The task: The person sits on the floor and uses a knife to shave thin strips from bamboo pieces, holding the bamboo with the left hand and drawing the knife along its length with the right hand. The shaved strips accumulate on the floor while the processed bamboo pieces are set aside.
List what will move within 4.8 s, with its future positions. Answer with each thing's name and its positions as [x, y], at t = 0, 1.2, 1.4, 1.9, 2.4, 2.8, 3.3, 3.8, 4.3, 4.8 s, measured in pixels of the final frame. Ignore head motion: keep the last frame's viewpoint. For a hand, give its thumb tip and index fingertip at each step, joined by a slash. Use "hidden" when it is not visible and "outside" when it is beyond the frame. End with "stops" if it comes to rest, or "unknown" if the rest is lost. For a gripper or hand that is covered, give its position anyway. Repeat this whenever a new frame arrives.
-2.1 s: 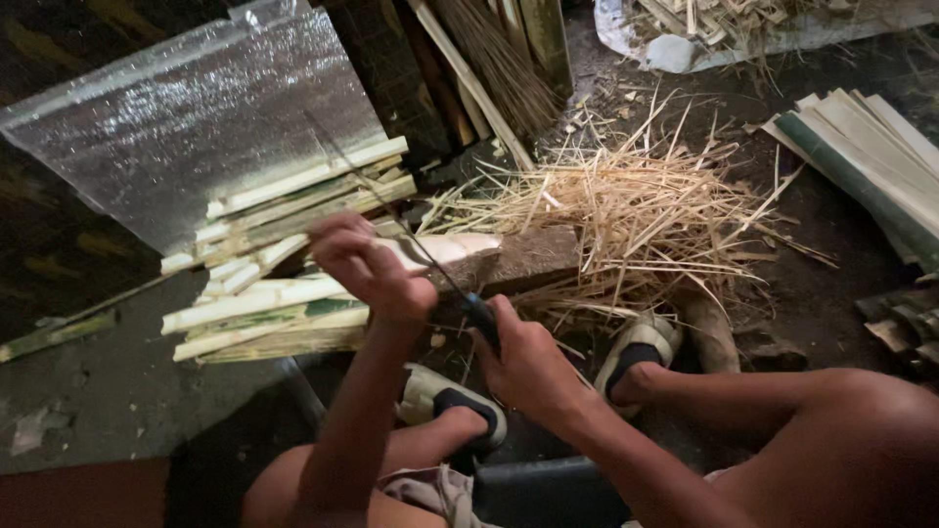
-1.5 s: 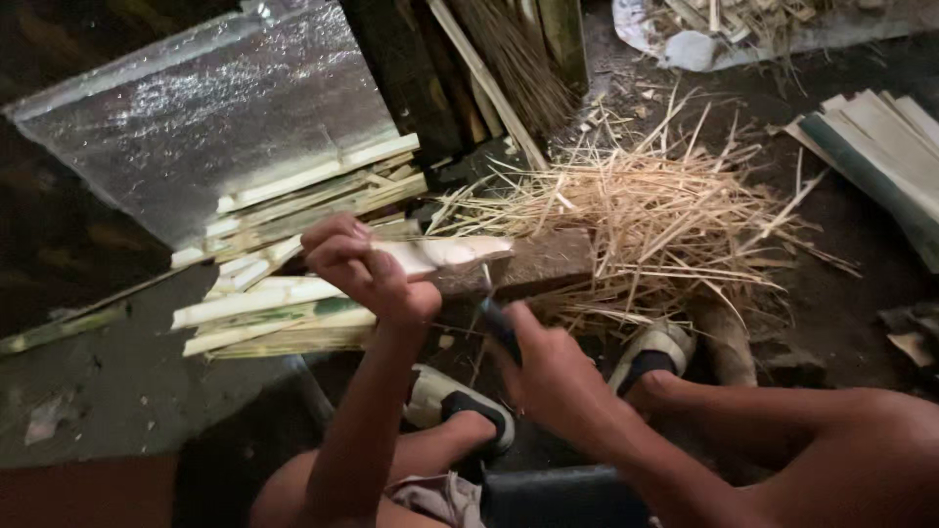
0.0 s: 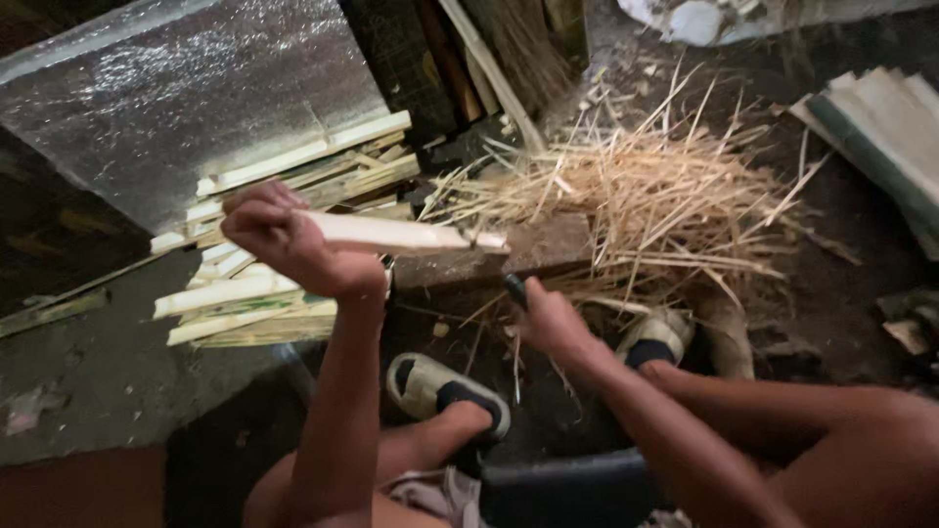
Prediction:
split bamboo slat: [384, 233] [364, 222] [364, 224] [421, 245] [428, 259] [421, 257] [408, 255] [408, 249] [367, 242] [358, 236]
long knife with dark handle: [491, 261] [523, 284] [521, 292] [445, 269] [429, 233] [442, 238] [456, 266] [388, 243] [478, 278] [507, 264]
left hand: [303, 214]/[281, 226] [214, 196]/[245, 191] [220, 194]/[248, 188] [361, 241]/[332, 237] [368, 257]/[348, 268] [359, 258]/[329, 264] [345, 256]/[307, 260] [341, 257]/[300, 249] [235, 219]/[259, 227] [207, 213]/[237, 227]
right hand: [508, 310]/[522, 296] [529, 324]/[539, 313] [529, 332]/[540, 320] [491, 342]/[498, 315] [487, 335]/[502, 320] [492, 326]/[504, 303] [494, 345]/[506, 322] [482, 349]/[492, 326] [495, 316]/[505, 302] [528, 309]/[536, 312]

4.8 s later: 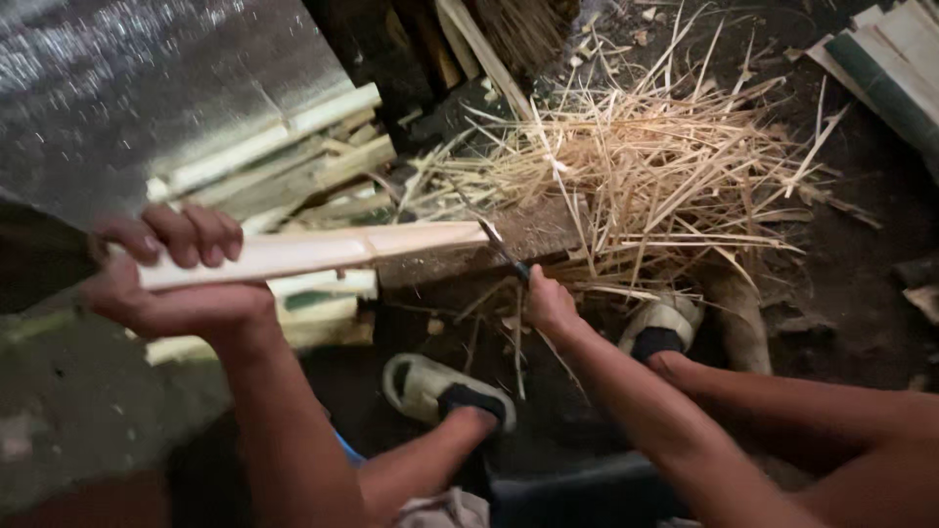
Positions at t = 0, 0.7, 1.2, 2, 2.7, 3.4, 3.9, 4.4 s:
split bamboo slat: [311, 252] [309, 180] [360, 284] [362, 305] [309, 270] [317, 276] [350, 302] [314, 300]
long knife with dark handle: [496, 242] [578, 232] [510, 260] [431, 316] [450, 247] [526, 270] [406, 261] [396, 323]
left hand: [112, 256]/[158, 264] [118, 98]/[157, 101] [204, 270]/[269, 261] [210, 307]/[281, 299] [109, 280]/[168, 256] [96, 307]/[178, 291] [170, 317]/[246, 308] [85, 347]/[163, 318]
right hand: [522, 289]/[530, 291] [569, 274]/[582, 272] [535, 307]/[543, 315] [469, 375]/[481, 388] [486, 292]/[501, 297] [543, 298]/[544, 296] [456, 344]/[469, 352] [430, 392]/[437, 377]

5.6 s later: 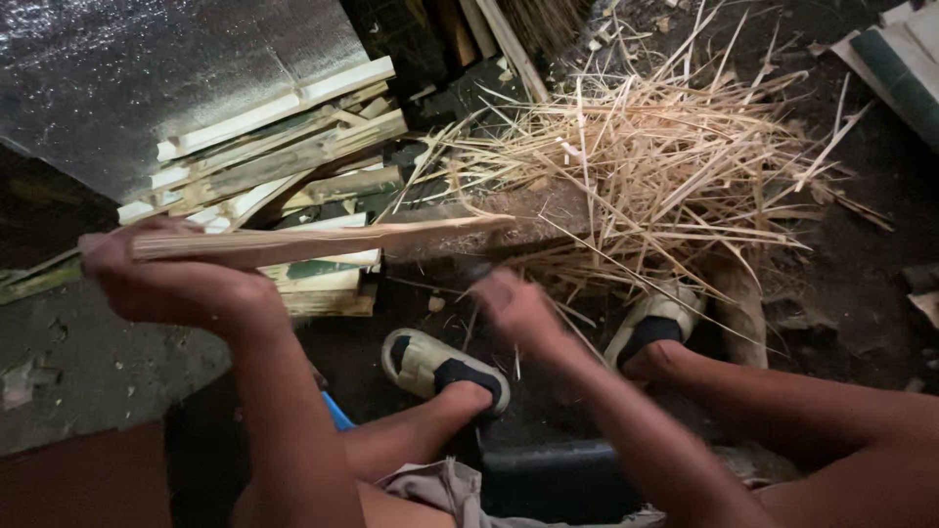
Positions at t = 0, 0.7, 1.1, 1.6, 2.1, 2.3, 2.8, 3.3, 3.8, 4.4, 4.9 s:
split bamboo slat: [315, 241] [322, 251] [332, 237] [322, 231] [329, 234] [348, 224] [355, 228] [373, 218] [363, 227] [352, 220] [317, 217]
long knife with dark handle: [467, 257] [474, 246] [518, 237] [530, 227] [531, 231] [538, 257] [387, 221] [318, 198] [441, 255] [365, 227] [326, 246]
left hand: [81, 257]/[157, 248] [97, 287]/[143, 280] [116, 253]/[179, 236] [84, 245]/[146, 225] [85, 248]/[157, 212] [178, 222]/[193, 168] [249, 220]/[240, 204] [272, 206]/[252, 186] [274, 235]/[267, 213] [249, 246]/[245, 228] [180, 223]/[182, 208]
right hand: [478, 295]/[482, 291] [491, 276]/[498, 287] [524, 257]/[530, 282] [534, 255]/[543, 274] [550, 267]/[561, 279] [549, 287]/[556, 306] [451, 316]/[458, 320] [461, 323]/[476, 320] [458, 307]/[468, 311] [469, 332]/[481, 336] [462, 331]/[469, 328]

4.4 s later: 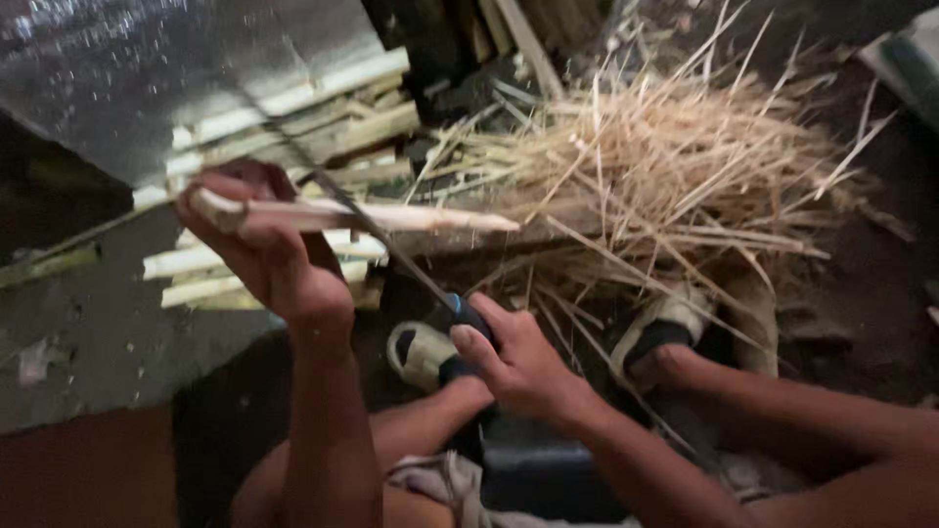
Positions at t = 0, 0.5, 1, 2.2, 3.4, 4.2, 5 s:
split bamboo slat: [355, 217] [321, 212] [318, 207] [367, 216] [312, 191] [340, 188] [320, 182]
long knife with dark handle: [370, 224] [332, 242] [523, 260] [432, 202] [527, 245] [546, 239] [577, 286]
left hand: [253, 239]/[250, 222] [186, 214]/[190, 200] [164, 199]/[182, 201] [298, 216]/[270, 221] [159, 170]/[134, 162] [188, 169]/[160, 150] [422, 179]/[427, 188]
right hand: [470, 332]/[482, 337] [464, 331]/[471, 329] [527, 289]/[532, 286] [478, 286]/[493, 298] [527, 261]/[522, 262] [554, 262]/[560, 272] [581, 290]/[588, 302]

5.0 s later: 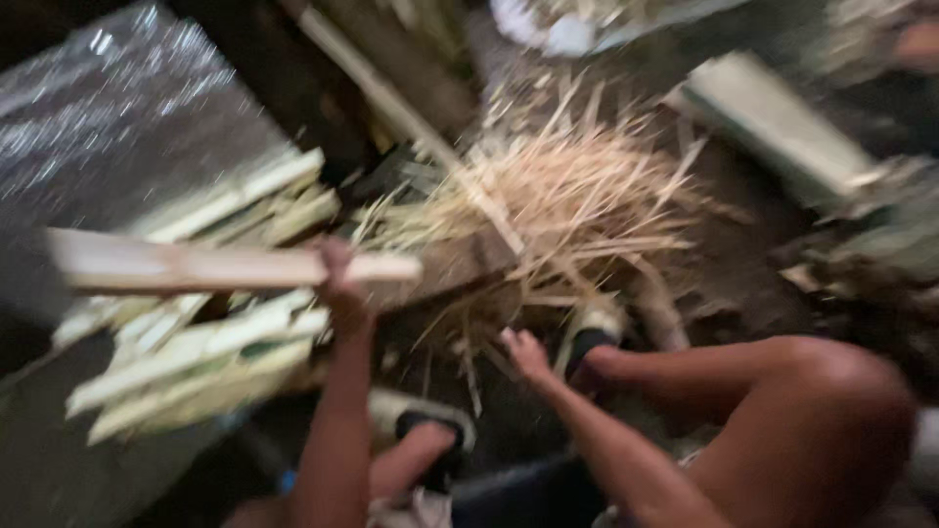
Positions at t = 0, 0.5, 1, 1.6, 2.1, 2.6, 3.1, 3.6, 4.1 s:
split bamboo slat: [235, 265] [282, 314] [268, 311] [270, 300] [270, 306] [250, 298] [275, 307] [263, 313] [256, 308]
long knife with dark handle: [499, 326] [365, 317] [272, 300] [445, 284] [435, 295] [469, 301] [389, 324] [426, 310] [436, 302]
left hand: [332, 249]/[339, 257] [87, 317]/[135, 332] [119, 329]/[129, 335] [82, 323]/[102, 331] [86, 329]/[115, 342] [51, 318]/[119, 289] [211, 279]/[224, 294] [172, 284]/[199, 314] [119, 296]/[159, 324]
right hand: [502, 328]/[512, 338] [400, 359]/[409, 363] [381, 364]/[396, 362] [450, 307]/[463, 322] [443, 336]/[452, 348] [486, 332]/[499, 340] [409, 345]/[419, 355] [430, 328]/[444, 337] [450, 323]/[461, 333]

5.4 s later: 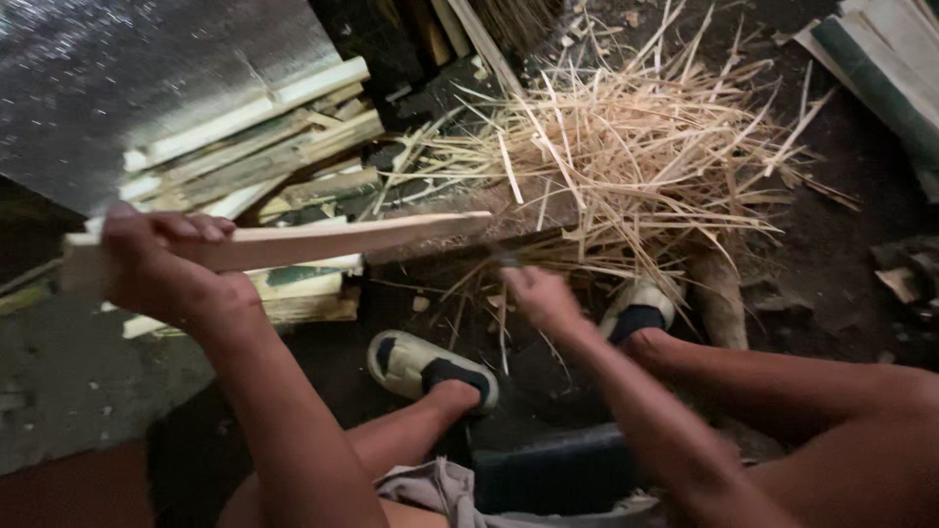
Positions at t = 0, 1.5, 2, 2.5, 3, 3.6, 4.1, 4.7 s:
split bamboo slat: [282, 243] [310, 215] [298, 215] [287, 208] [273, 193] [305, 209] [300, 199] [306, 198]
long knife with dark handle: [499, 249] [455, 256] [468, 270] [423, 266] [398, 217] [434, 252] [486, 233] [503, 251]
left hand: [120, 203]/[154, 227] [242, 181]/[173, 159] [237, 182]/[190, 174] [220, 186]/[167, 171] [197, 177]/[150, 156] [244, 188]/[147, 191] [214, 182]/[129, 190] [248, 173]/[205, 157]
right hand: [507, 270]/[515, 282] [467, 286]/[481, 302] [486, 297]/[487, 301] [471, 323]/[482, 324] [481, 304]/[487, 305] [459, 293]/[474, 299] [503, 271]/[517, 281] [518, 279]/[524, 287]

